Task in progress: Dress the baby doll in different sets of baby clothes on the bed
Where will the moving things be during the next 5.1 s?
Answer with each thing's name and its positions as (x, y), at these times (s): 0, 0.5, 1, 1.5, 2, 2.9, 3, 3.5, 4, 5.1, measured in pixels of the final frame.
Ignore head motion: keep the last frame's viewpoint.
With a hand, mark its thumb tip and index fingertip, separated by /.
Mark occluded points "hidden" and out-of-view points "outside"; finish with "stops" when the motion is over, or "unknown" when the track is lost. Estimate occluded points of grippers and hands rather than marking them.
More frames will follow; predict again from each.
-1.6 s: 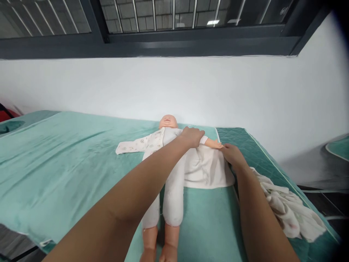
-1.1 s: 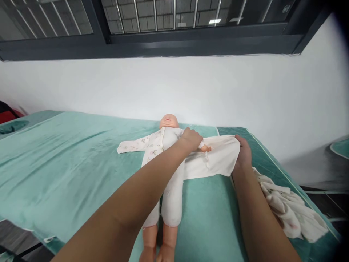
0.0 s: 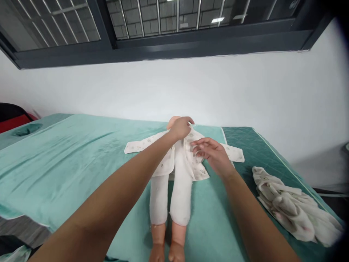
white printed baby shirt: (184, 151) (182, 151) (181, 151) (181, 152) (181, 151) (177, 151) (177, 151) (177, 151) (176, 151) (173, 152)
left hand: (187, 130)/(193, 125) (178, 129)/(181, 127) (174, 129)/(177, 125) (176, 129)/(177, 127) (176, 130)/(178, 128) (157, 137)/(156, 135) (151, 151)/(151, 151) (152, 182)/(154, 177) (150, 178)/(151, 179) (145, 183)/(152, 177)
right hand: (200, 146)/(197, 144) (197, 147)/(197, 150) (212, 145)/(213, 152) (229, 144)/(234, 146) (226, 144)/(228, 147) (213, 142)/(212, 143) (200, 147)/(200, 151) (200, 180)/(200, 171) (200, 171)/(197, 168) (189, 179)/(177, 163)

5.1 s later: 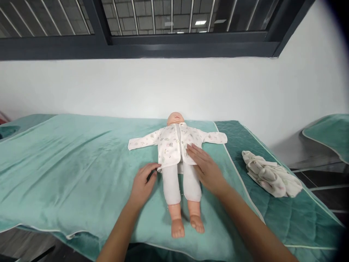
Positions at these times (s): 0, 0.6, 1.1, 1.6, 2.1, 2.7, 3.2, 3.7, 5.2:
baby doll with white cloth body: (179, 159) (180, 159) (180, 148) stops
white printed baby shirt: (178, 143) (180, 145) (180, 137) (181, 137) (181, 137) (181, 137) (181, 135) (181, 135) (189, 135)
left hand: (156, 172)/(162, 167) (162, 144)/(166, 146) (166, 133)/(169, 132) (166, 133)/(169, 131) (147, 133)/(147, 131) (139, 134)/(135, 130) (154, 134)/(152, 130) (163, 159)/(164, 148) (146, 142)/(144, 148)
right hand: (196, 163)/(185, 150) (198, 142)/(197, 143) (195, 132)/(195, 133) (196, 133)/(197, 134) (206, 136)/(209, 134) (215, 137)/(218, 134) (205, 150)/(207, 144) (203, 160)/(199, 153) (188, 150)/(188, 145)

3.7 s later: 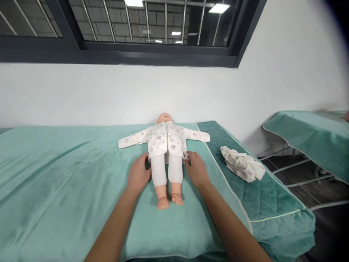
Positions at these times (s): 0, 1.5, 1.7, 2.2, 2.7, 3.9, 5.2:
white printed baby shirt: (166, 139) (174, 136) (174, 134) (127, 150) stops
white printed baby pants: (243, 165) (243, 165) (243, 165) (243, 165) (243, 165) (174, 163) (177, 188)
left hand: (151, 165)/(151, 154) (131, 150)/(129, 156) (128, 151)/(125, 157) (132, 152)/(127, 152) (140, 154)/(141, 151) (172, 184)/(167, 155) (159, 162)/(172, 148)
right hand: (189, 160)/(185, 154) (174, 152)/(174, 148) (181, 143)/(181, 146) (205, 152)/(204, 151) (191, 165)/(189, 154) (195, 145)/(175, 128) (223, 142)/(217, 133)

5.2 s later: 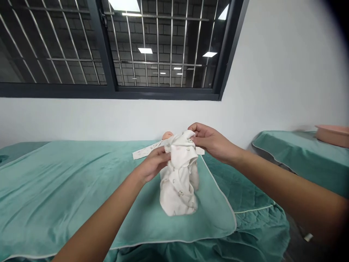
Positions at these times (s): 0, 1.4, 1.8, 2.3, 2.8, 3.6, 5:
white printed baby pants: (179, 175) (168, 180) (165, 179) (169, 179) (174, 198) (176, 197) (173, 176)
left hand: (173, 148)/(177, 146) (173, 159)/(176, 155) (168, 165)/(170, 164) (171, 163)/(174, 161) (182, 177)/(182, 179) (183, 179)/(182, 182) (173, 156)/(172, 154)
right hand: (190, 138)/(190, 136) (180, 143)/(172, 149) (173, 169)/(166, 172) (181, 156)/(174, 155) (182, 183)/(182, 183) (187, 183)/(185, 181) (185, 157)/(183, 153)

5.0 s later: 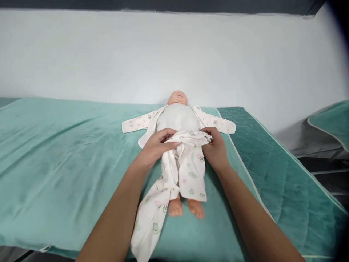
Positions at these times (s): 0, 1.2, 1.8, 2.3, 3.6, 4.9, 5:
white printed baby pants: (177, 171) (173, 175) (173, 176) (180, 168) (178, 166) stops
left hand: (180, 142)/(179, 136) (175, 141)/(169, 142) (173, 138)/(166, 140) (181, 150)/(181, 146) (174, 138)/(176, 142) (178, 141)/(178, 139) (180, 142)/(180, 140)
right hand: (201, 141)/(200, 133) (177, 157)/(177, 152) (170, 159)/(165, 146) (185, 136)/(184, 132) (176, 144)/(176, 136) (177, 150)/(172, 143) (179, 146)/(175, 140)

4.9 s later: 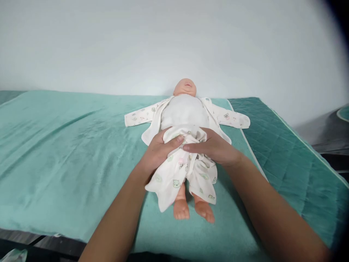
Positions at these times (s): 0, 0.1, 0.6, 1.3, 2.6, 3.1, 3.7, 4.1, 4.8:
white printed baby pants: (184, 164) (186, 163) (189, 167) (196, 196) (185, 194) (182, 173) (184, 165) (184, 168) (187, 169)
left hand: (186, 137)/(185, 134) (188, 138)/(187, 135) (189, 147)/(190, 143) (185, 189)/(190, 189) (160, 181)/(158, 181) (162, 140)/(162, 139) (163, 133)/(165, 129) (162, 128)/(169, 132) (172, 128)/(171, 129)
right hand: (184, 148)/(178, 139) (186, 144)/(182, 136) (187, 138)/(191, 135) (186, 169)/(188, 158) (184, 188)/(185, 176) (181, 166)/(181, 157) (190, 141)/(194, 141) (189, 130)/(190, 136) (191, 144)/(191, 140)

